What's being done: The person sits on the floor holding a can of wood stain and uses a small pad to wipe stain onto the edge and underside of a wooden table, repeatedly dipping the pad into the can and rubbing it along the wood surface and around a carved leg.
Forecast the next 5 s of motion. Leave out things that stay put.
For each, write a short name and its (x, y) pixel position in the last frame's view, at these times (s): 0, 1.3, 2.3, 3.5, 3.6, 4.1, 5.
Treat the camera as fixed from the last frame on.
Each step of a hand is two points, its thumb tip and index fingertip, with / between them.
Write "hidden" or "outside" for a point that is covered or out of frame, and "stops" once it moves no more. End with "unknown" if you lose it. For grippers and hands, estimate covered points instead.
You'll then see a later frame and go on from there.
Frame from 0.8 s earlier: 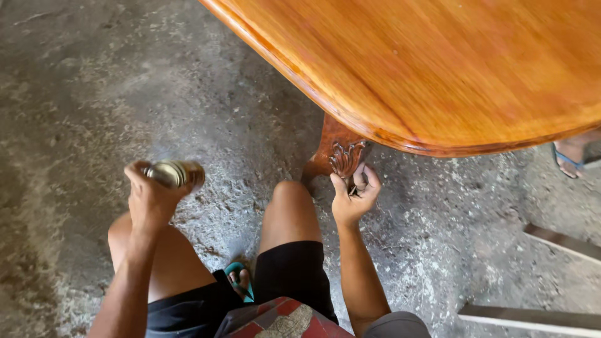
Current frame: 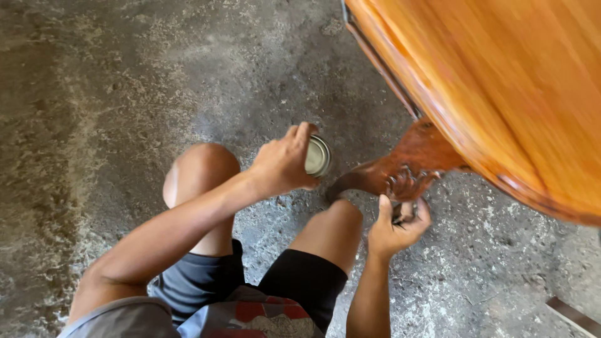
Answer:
small round metal can: (314, 156) (281, 143) (265, 147) (276, 151) (277, 152) stops
small dark-handled knife: (398, 212) (294, 227) (349, 132) (355, 133) (356, 133) (341, 135) (339, 158)
left hand: (315, 184)/(312, 128) (279, 146)/(301, 140) (265, 154)/(284, 142) (265, 159)/(294, 150) (265, 158)/(294, 149) (273, 152)/(296, 149) (296, 148)/(286, 137)
right hand: (384, 197)/(417, 198) (280, 223)/(306, 227) (337, 136)/(354, 128) (345, 138)/(358, 139) (347, 137)/(361, 138) (342, 129)/(356, 129) (355, 152)/(377, 141)

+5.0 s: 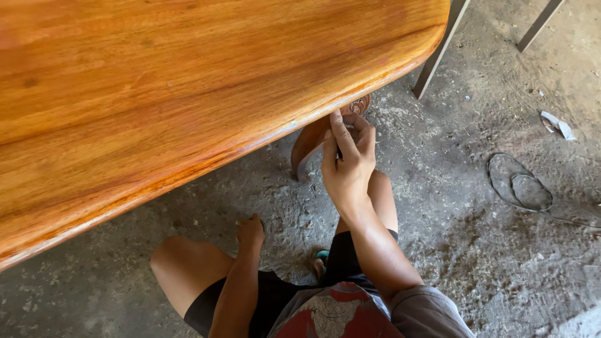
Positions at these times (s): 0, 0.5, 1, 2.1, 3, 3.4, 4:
small round metal can: (258, 227) (260, 229) (261, 229) (271, 205) (260, 212) stops
small dark-handled knife: (340, 146) (351, 120) (350, 121) (337, 135) (329, 134) (327, 132) (343, 137)
left hand: (254, 209)/(237, 220) (262, 227)/(249, 211) (259, 231)/(251, 211) (277, 217)/(257, 190) (269, 222)/(247, 197) stops
right hand: (332, 133)/(335, 111) (339, 134)/(336, 112) (338, 130)/(333, 107) (331, 133)/(335, 111) (320, 144)/(332, 122) (319, 141)/(331, 119) (339, 150)/(343, 134)

